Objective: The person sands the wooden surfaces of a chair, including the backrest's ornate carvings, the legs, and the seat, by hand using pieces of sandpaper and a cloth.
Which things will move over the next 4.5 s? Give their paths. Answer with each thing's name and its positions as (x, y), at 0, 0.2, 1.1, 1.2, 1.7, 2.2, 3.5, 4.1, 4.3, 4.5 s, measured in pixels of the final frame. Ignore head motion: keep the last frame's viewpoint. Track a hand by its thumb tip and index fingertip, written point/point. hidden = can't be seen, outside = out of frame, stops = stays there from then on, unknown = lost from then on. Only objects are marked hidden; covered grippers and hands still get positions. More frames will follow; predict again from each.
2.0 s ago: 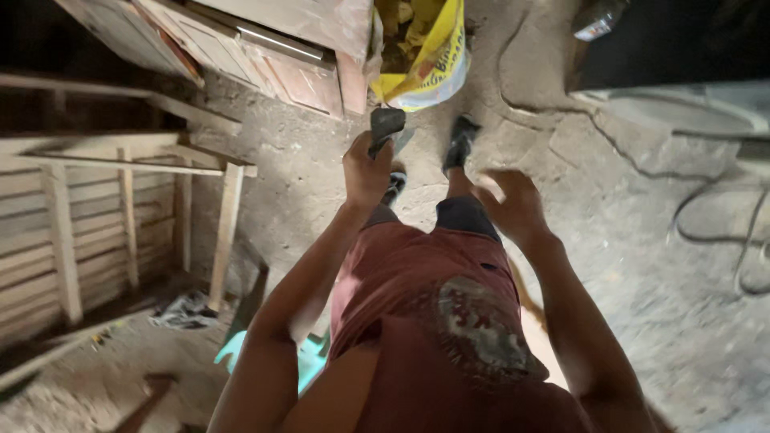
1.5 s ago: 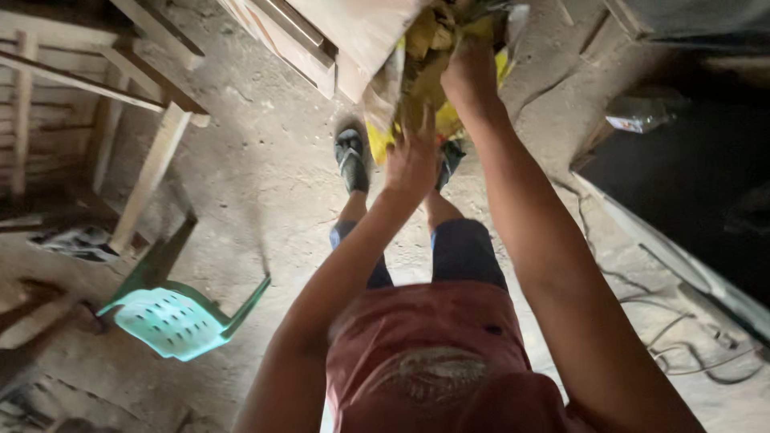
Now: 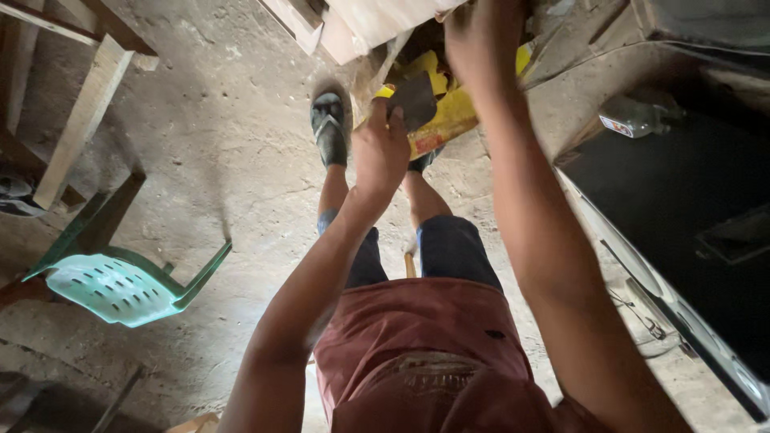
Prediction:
yellow and blue plastic sack: (445, 84) (450, 77) (428, 98) (444, 107) (457, 145) (456, 130) (448, 132) (460, 112) (450, 96) (438, 98)
dark sandpaper piece: (414, 101) (426, 106) (374, 123) (370, 125) hidden hidden hidden hidden (385, 93) (376, 106)
left hand: (397, 111)/(392, 102) (406, 121)/(403, 116) (384, 158)/(380, 149) (379, 162)/(380, 129) (381, 130)/(394, 123) (388, 105)/(364, 98) (369, 94)/(357, 97) (382, 117)/(387, 85) (379, 127)/(385, 105) (375, 138)/(381, 115)
right hand: outside (440, 13)/outside (438, 23)/(455, 15) (447, 36)/(452, 21) (472, 108)/(439, 91) (459, 189)/(445, 158) (481, 71)/(492, 58) (448, 133)/(462, 134) (446, 95)/(457, 91) (455, 88)/(461, 80)

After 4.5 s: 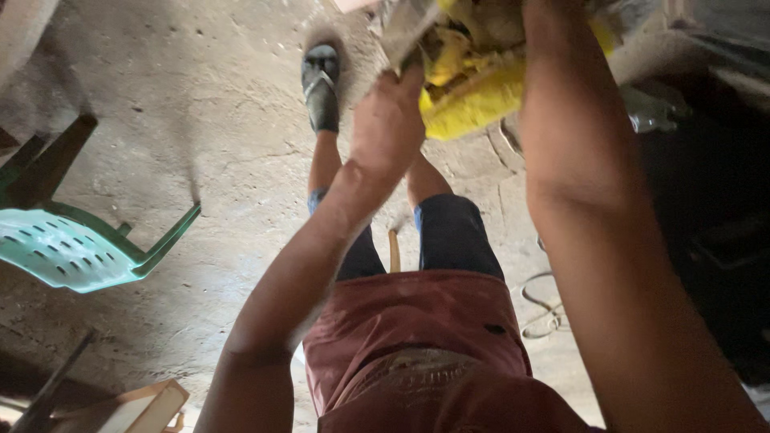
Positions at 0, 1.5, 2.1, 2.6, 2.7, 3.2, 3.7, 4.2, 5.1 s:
yellow and blue plastic sack: (479, 60) (506, 95) (493, 85) (478, 69) (478, 64) outside stops
dark sandpaper piece: (410, 60) hidden hidden hidden hidden (572, 192) outside outside outside
worn grey sandpaper piece: hidden hidden hidden hidden hidden (611, 191) outside outside outside
left hand: (403, 101)/(414, 72) (434, 115)/(445, 96) (438, 96)/(442, 82) (409, 94)/(399, 91) (402, 91)/(409, 70) (565, 253)/(569, 202) outside outside outside
right hand: (498, 50)/(506, 41) (529, 69)/(534, 55) (500, 88)/(505, 86) outside (511, 2)/outside (644, 180)/(648, 193) outside outside outside

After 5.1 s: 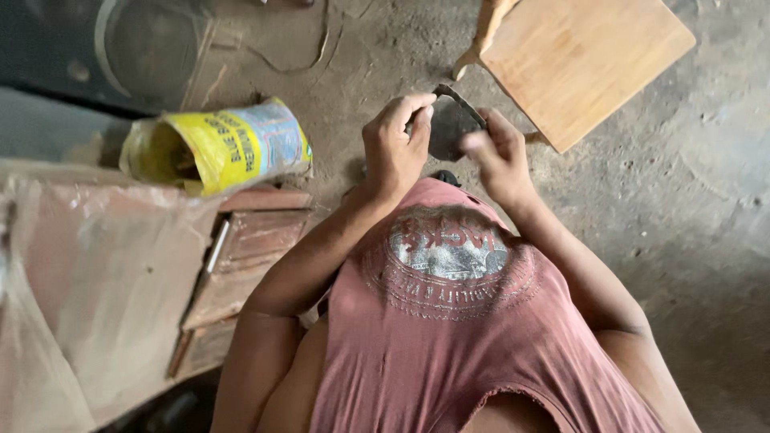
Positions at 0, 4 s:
dark sandpaper piece: (448, 127) outside
right hand: (473, 127)/(463, 119) outside

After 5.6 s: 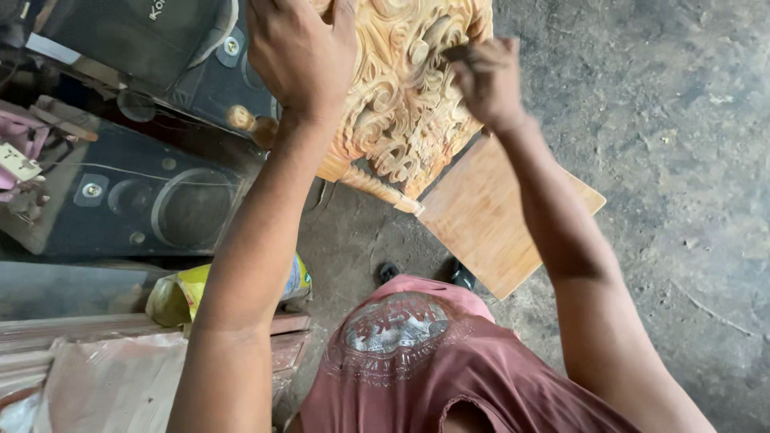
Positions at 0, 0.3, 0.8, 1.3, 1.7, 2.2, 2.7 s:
dark sandpaper piece: (457, 55) (477, 4) (512, 2) (440, 24) (412, 38) outside (494, 2)
right hand: (454, 62)/(450, 61) (480, 11)/(470, 5) outside/(495, 8) (471, 25)/(458, 39) (412, 38)/(413, 35) outside (492, 3)/(489, 10)

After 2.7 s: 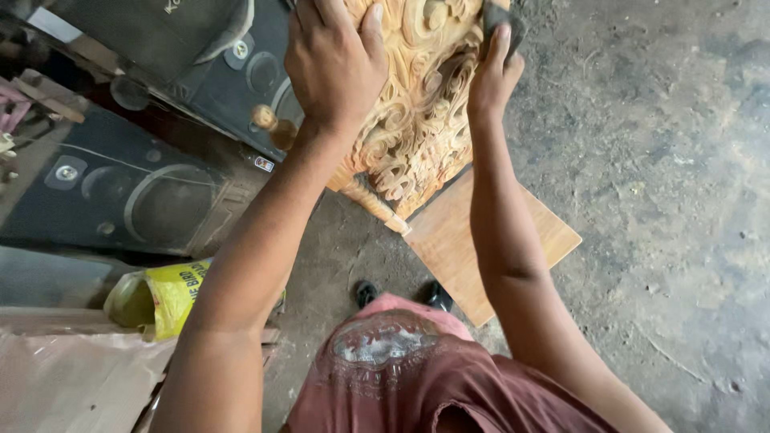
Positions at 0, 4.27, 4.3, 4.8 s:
dark sandpaper piece: (503, 29) (310, 145) (316, 149) (327, 174)
right hand: (501, 29)/(496, 36) (304, 155)/(303, 128) (305, 158)/(307, 134) (320, 175)/(318, 151)

